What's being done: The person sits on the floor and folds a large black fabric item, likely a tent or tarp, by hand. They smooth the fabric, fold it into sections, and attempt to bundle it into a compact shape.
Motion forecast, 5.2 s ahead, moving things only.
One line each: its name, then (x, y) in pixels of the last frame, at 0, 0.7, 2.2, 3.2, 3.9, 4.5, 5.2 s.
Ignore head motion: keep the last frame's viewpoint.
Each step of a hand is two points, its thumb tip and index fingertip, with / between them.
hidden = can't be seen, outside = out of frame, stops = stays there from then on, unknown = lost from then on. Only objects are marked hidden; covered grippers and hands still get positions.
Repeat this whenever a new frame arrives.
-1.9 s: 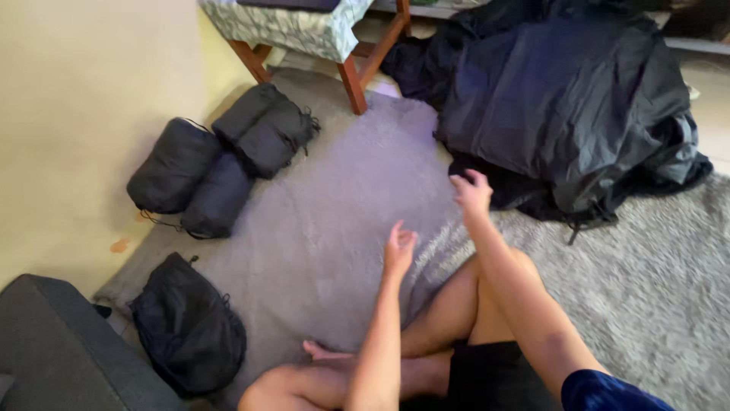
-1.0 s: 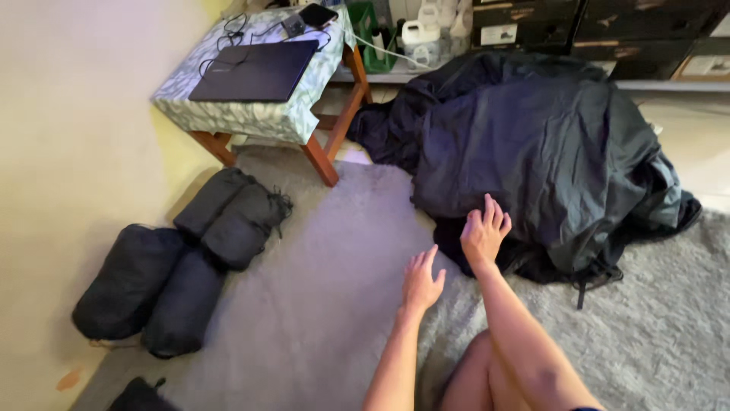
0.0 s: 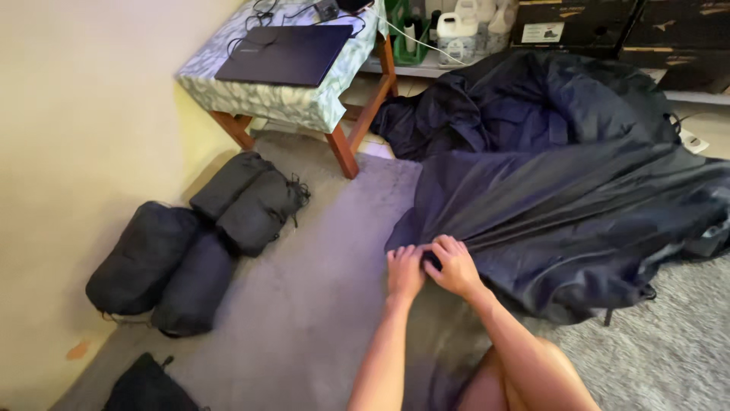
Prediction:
large black nylon fabric cover: (559, 223) (512, 376) outside outside outside outside outside
left hand: (422, 266)/(423, 249) (378, 346)/(375, 329) outside/(286, 387) outside/(347, 372) (360, 382)/(344, 352) (355, 384)/(346, 381) (295, 366)/(294, 357)
right hand: (425, 263)/(428, 252) (399, 338)/(377, 327) (398, 361)/(391, 344) (362, 381)/(379, 362) outside (384, 328)/(383, 318) (352, 385)/(346, 382)

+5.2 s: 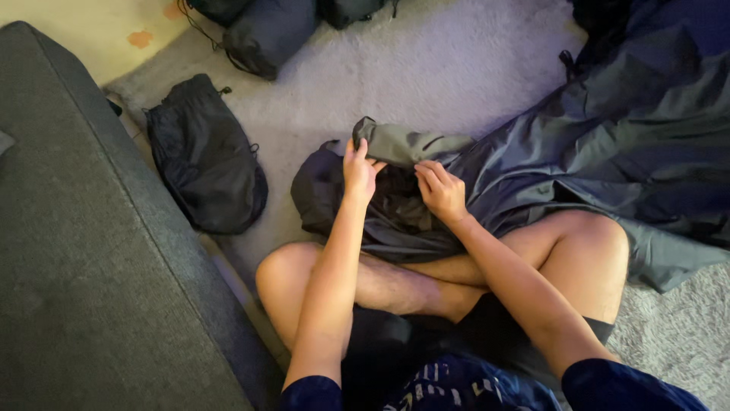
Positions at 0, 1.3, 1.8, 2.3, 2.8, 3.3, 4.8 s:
large black nylon fabric cover: (508, 183) (508, 178) (507, 178) (511, 178) (537, 167) (526, 154) (473, 144)
left hand: (365, 135)/(363, 130) (406, 168)/(418, 148) (402, 167)/(408, 148) (430, 218)/(411, 196) (391, 171)/(387, 167) (334, 155)/(328, 151) (406, 193)/(418, 178)
right hand: (416, 171)/(413, 166) (443, 155)/(444, 150) (438, 156)/(442, 150) (436, 166)/(438, 161) (441, 184)/(453, 176) (444, 192)/(452, 148) (430, 193)/(431, 171)

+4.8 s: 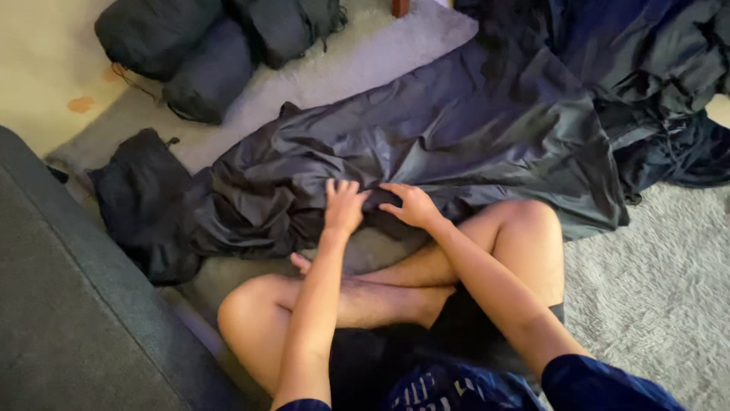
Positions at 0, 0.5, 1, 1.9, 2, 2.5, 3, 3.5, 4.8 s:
large black nylon fabric cover: (411, 154) (376, 160) (341, 163) (314, 165) (313, 165) (310, 167) stops
left hand: (360, 210)/(368, 194) (340, 200)/(340, 161) (363, 200)/(366, 188) (403, 209)/(405, 193) (393, 196)/(384, 181) (349, 177)/(352, 177) (365, 182)/(355, 173) (373, 190)/(370, 178) (319, 189)/(323, 191)
right hand: (380, 206)/(378, 185) (407, 186)/(408, 175) (382, 201)/(375, 189) (418, 168)/(418, 152) (414, 162)/(416, 152) (401, 171)/(408, 152) (405, 169)/(408, 161) (387, 185)/(389, 183) (417, 180)/(428, 162)

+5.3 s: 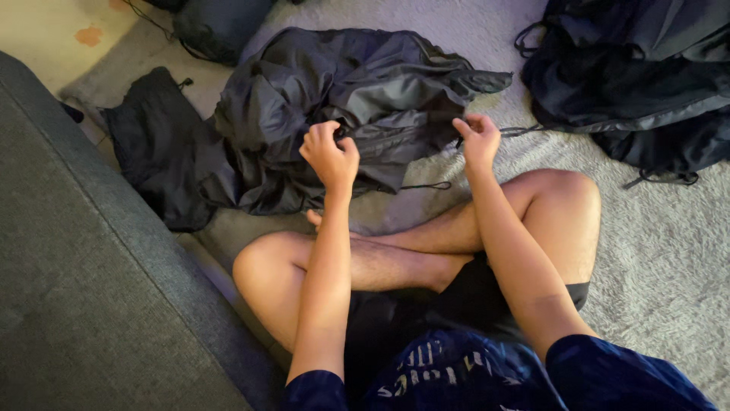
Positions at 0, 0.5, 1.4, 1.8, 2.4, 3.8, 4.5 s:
large black nylon fabric cover: (325, 114) (326, 119) (326, 120) (320, 122) (319, 125) (314, 124) (322, 121)
left hand: (341, 141)/(338, 128) (392, 154)/(383, 162) (353, 140)/(353, 138) (375, 140)/(382, 124) (397, 156)/(412, 148) (402, 154)/(405, 155) (403, 172)/(400, 161)
right hand: (455, 119)/(467, 115) (392, 173)/(394, 165) (476, 122)/(483, 122) (408, 148)/(409, 144) (407, 159)/(404, 162) (405, 155)/(410, 155) (448, 123)/(453, 123)

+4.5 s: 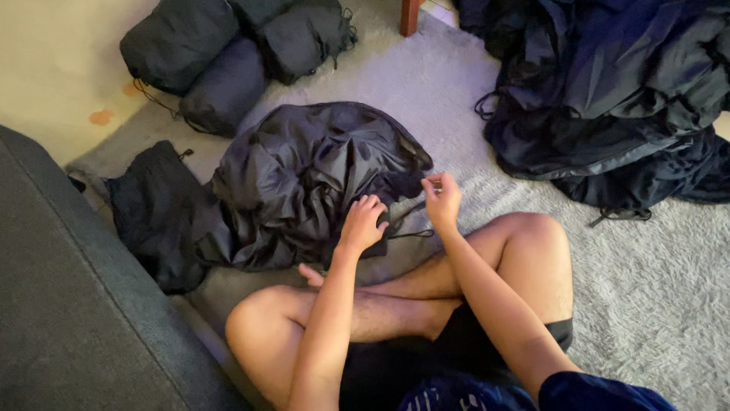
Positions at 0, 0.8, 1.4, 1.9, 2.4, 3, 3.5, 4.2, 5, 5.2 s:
left hand: (387, 225)/(383, 214) (387, 220)/(387, 220) (388, 219)/(390, 217) (382, 215)/(394, 209) (372, 213)/(361, 220) (390, 218)/(383, 212) (394, 215)/(391, 215) (391, 218)/(387, 215) (396, 218)/(388, 217) (399, 221)/(391, 222)
right hand: (424, 178)/(429, 179) (387, 216)/(389, 215) (389, 218)/(388, 213) (385, 222)/(386, 216) (392, 207)/(388, 207) (391, 207)/(385, 205) (391, 204)/(390, 201) (392, 212)/(388, 214) (393, 205)/(400, 206) (397, 204)/(403, 202)

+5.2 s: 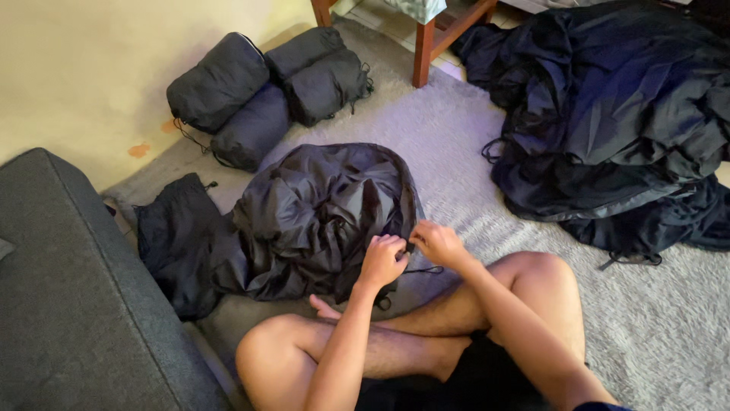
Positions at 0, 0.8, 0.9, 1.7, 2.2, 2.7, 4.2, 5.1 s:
left hand: (410, 256)/(402, 255) (406, 251)/(402, 248) (405, 251)/(401, 249) (412, 257)/(403, 254) (406, 250)/(400, 250) (406, 241)/(405, 230) (411, 251)/(407, 243) (407, 245)/(403, 242)

